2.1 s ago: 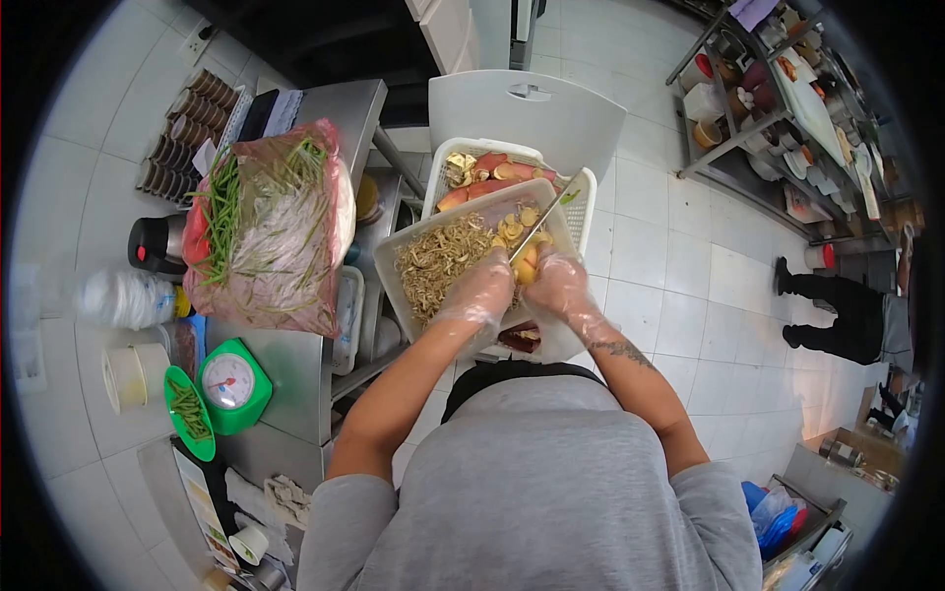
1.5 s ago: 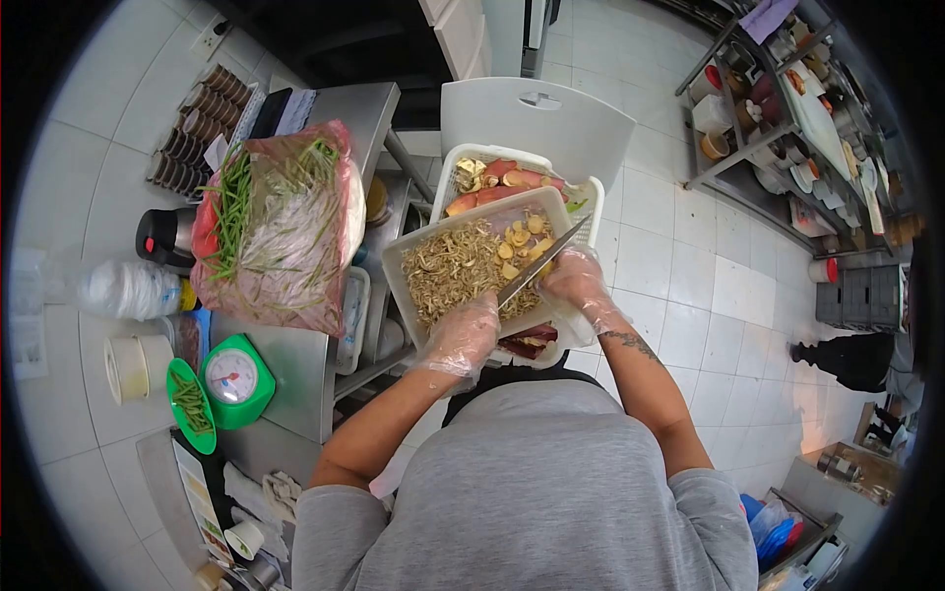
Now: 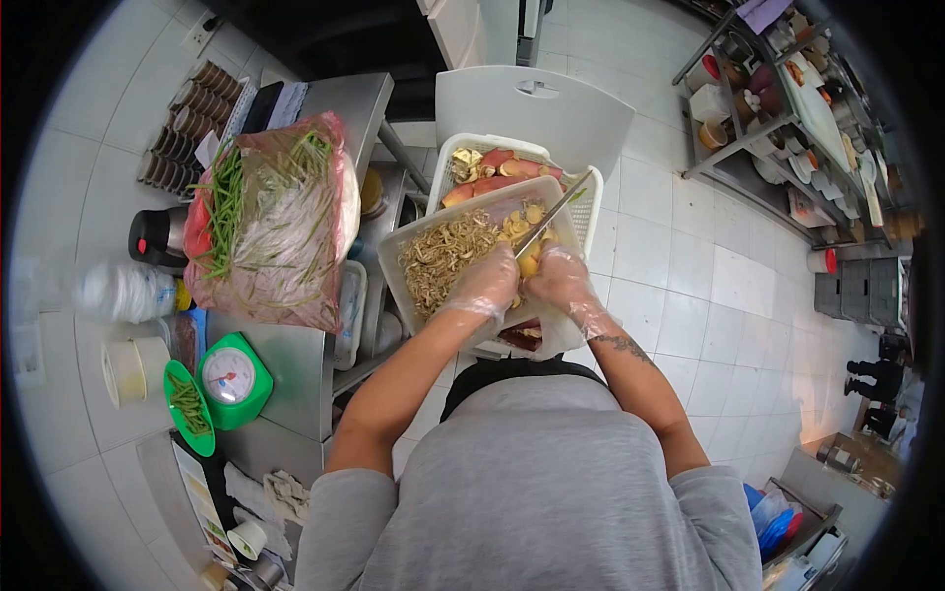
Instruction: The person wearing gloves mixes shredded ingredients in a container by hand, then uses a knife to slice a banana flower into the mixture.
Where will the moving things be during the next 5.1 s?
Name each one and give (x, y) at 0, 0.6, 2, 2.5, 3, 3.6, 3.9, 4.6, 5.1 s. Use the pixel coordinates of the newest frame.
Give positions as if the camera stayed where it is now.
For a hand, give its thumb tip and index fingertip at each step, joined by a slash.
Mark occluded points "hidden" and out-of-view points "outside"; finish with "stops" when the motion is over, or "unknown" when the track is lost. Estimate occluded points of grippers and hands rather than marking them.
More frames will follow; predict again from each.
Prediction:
long knife with orange handle: (536, 232) (518, 235) (527, 231) (513, 238) (509, 251) (500, 248) (511, 261) (524, 256) (534, 265)
peeled yellow banana flower: (530, 264) (522, 258) (539, 249) (520, 269) (532, 272) (525, 269) (545, 265) (542, 279) (565, 271)
left hand: (507, 261)/(501, 261) (495, 267)/(489, 268) (500, 264)/(495, 250) (492, 273)/(503, 239) (493, 286)/(489, 264) (497, 284)/(493, 269) (482, 298)/(480, 277) (486, 295)/(481, 294) (491, 301)/(484, 300)
right hand: (535, 277)/(544, 257) (521, 278)/(533, 251) (527, 266)/(552, 236) (515, 286)/(537, 242) (519, 276)/(532, 248) (516, 272)/(522, 248) (539, 272)/(539, 240) (535, 281)/(527, 259) (558, 270)/(554, 242)

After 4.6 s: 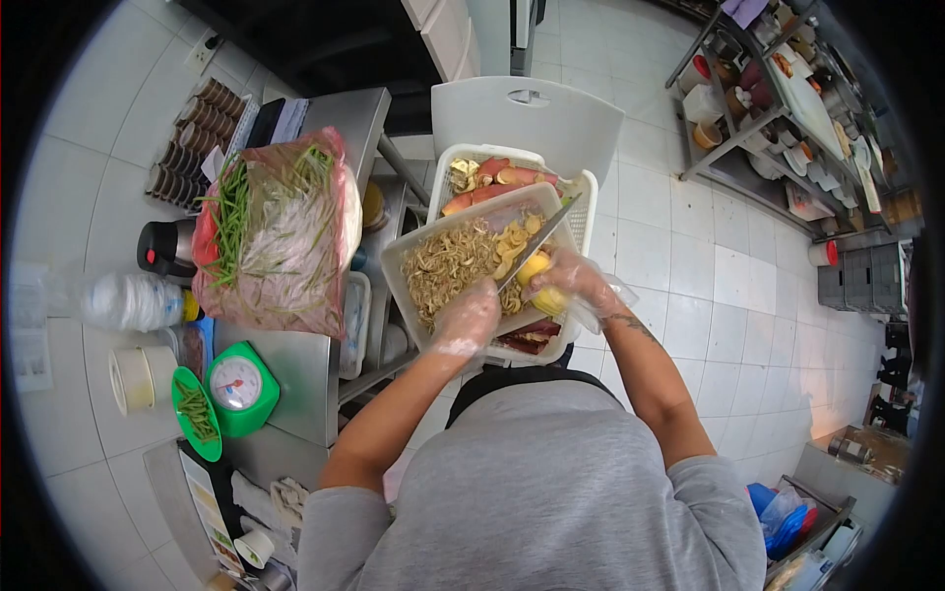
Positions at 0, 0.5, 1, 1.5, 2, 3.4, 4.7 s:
long knife with orange handle: (521, 259) (531, 266) (533, 240) (531, 267) (530, 256) (530, 258) (524, 239)
peeled yellow banana flower: (540, 281) (562, 273) (543, 286) (562, 264) (559, 265) stops
left hand: (485, 298)/(481, 298) (491, 303)/(484, 302) (504, 272)/(499, 271) (493, 300)/(484, 308) (493, 297)/(487, 299) (490, 295)/(483, 299) (516, 279)/(507, 273)
right hand: (533, 283)/(525, 262) (555, 272)/(551, 245) (538, 287)/(536, 261) (558, 265)/(553, 250) (552, 262)/(544, 244) (552, 264)/(544, 246) (552, 272)/(545, 245)

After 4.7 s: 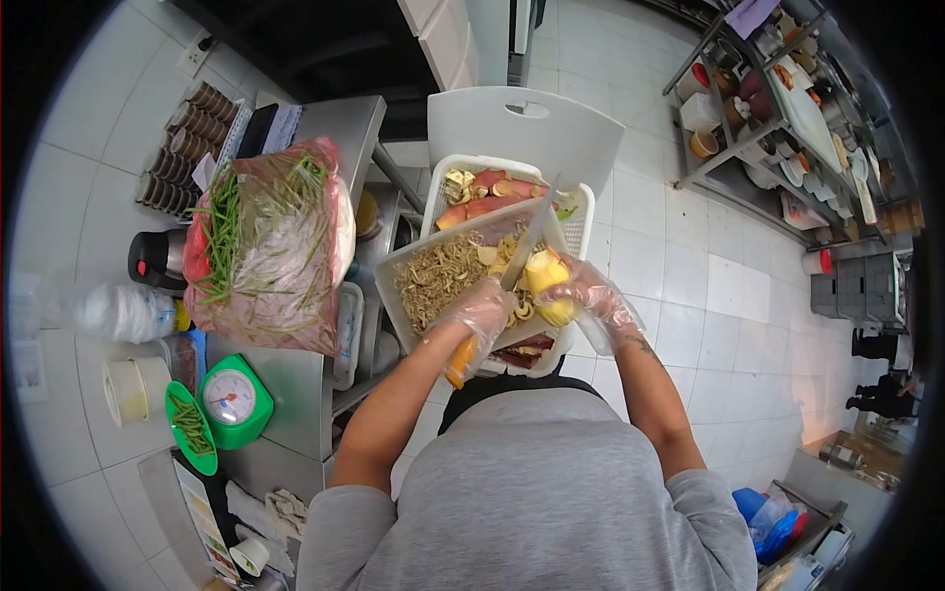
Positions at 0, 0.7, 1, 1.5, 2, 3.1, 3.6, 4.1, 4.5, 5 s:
long knife with orange handle: (520, 257) (526, 272) (516, 265) (498, 249) (492, 241) (516, 281) (519, 262) (513, 286) (530, 266) (517, 254)
peeled yellow banana flower: (551, 287) (555, 294) (537, 302) (531, 281) (523, 278) (543, 283) (548, 279) (550, 279) (552, 283) (536, 294)
left hand: (511, 298)/(502, 290) (494, 302)/(493, 295) (501, 289)/(491, 287) (508, 294)/(507, 289) (505, 288)/(499, 292) (477, 330)/(471, 329) (487, 295)/(482, 298) (475, 326)/(467, 332) (499, 298)/(495, 302) (498, 279)/(492, 280)
right hand: (548, 293)/(541, 263) (551, 294)/(540, 272) (531, 303)/(529, 281) (552, 266)/(535, 259) (528, 278)/(519, 255) (532, 295)/(536, 252) (540, 295)/(546, 256) (542, 286)/(546, 254) (542, 289)/(548, 256) (525, 302)/(532, 264)

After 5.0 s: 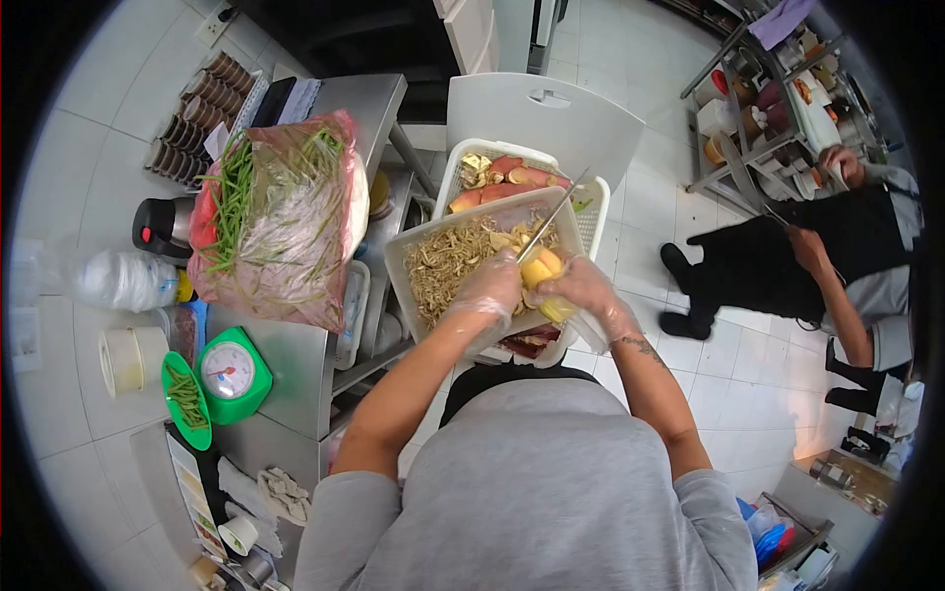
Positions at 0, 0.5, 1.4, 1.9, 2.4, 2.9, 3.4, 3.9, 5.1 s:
long knife with orange handle: (532, 241) (531, 275) (524, 284) (519, 284) (530, 266) (546, 240) (541, 277) (540, 268) (526, 264)
peeled yellow banana flower: (548, 282) (564, 274) (553, 277) (553, 277) (546, 278) (541, 286) (569, 278) (563, 289) (546, 276)
left hand: (511, 264)/(505, 265) (494, 307)/(486, 316) (486, 327)/(481, 327) (482, 323)/(476, 331) (498, 308)/(495, 307) (525, 279)/(519, 273) (495, 310)/(489, 311) (499, 308)/(496, 309) (484, 300)/(478, 301)
right hand: (537, 290)/(546, 253) (551, 281)/(558, 246) (549, 278)/(555, 258) (544, 280)/(550, 254) (539, 283)/(546, 251) (533, 304)/(548, 265) (566, 270)/(562, 257) (554, 277)/(549, 266) (536, 278)/(536, 245)

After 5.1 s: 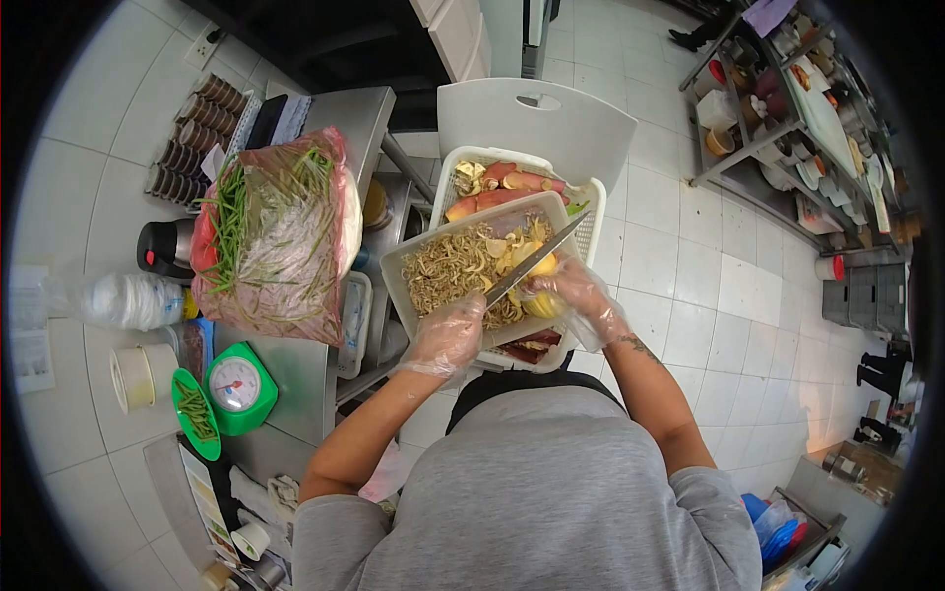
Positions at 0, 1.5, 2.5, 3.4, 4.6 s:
long knife with orange handle: (517, 273) (523, 283) (524, 266) (493, 272) (509, 285)
peeled yellow banana flower: (540, 284) (550, 285) (549, 277) (521, 284) (539, 277)
left hand: (476, 311)/(471, 311) (484, 327)/(479, 326) (496, 304)/(493, 302) (471, 311)/(469, 309) (473, 330)/(469, 329)
right hand: (530, 286)/(530, 252) (541, 282)/(541, 256) (536, 291)/(545, 254) (526, 305)/(538, 264) (528, 287)/(534, 259)

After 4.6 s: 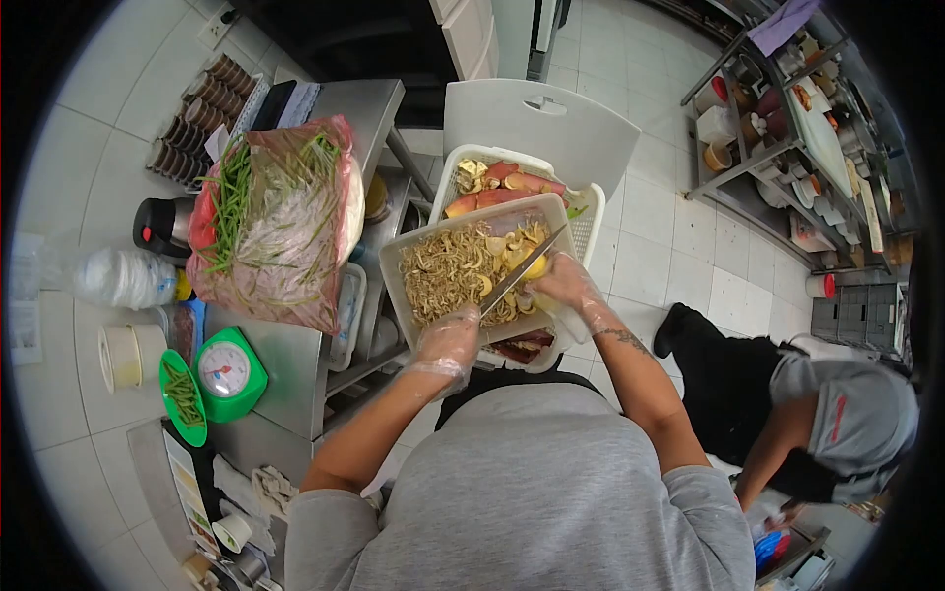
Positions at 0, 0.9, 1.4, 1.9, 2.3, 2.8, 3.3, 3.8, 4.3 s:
long knife with orange handle: (508, 282) (512, 286) (528, 237) (516, 279) (533, 254) (516, 258) (508, 276) (508, 283) (523, 265)
peeled yellow banana flower: (537, 276) (547, 267) (521, 284) (554, 278) (551, 281) (557, 272) (548, 274) (545, 276) (539, 290)
left hand: (470, 325)/(466, 324) (467, 326)/(462, 330) (500, 278)/(497, 273) (471, 313)/(464, 318) (497, 283)/(492, 286) (481, 292)/(471, 296) (465, 309)/(455, 316) (456, 327)/(455, 326) (485, 303)/(478, 305)
right hand: (526, 285)/(533, 258) (542, 278)/(550, 255) (518, 301)/(530, 259) (550, 269)/(546, 261) (544, 273)/(543, 255) (553, 269)/(545, 246) (543, 270)/(539, 256) (540, 271)/(544, 254) (529, 283)/(531, 264)

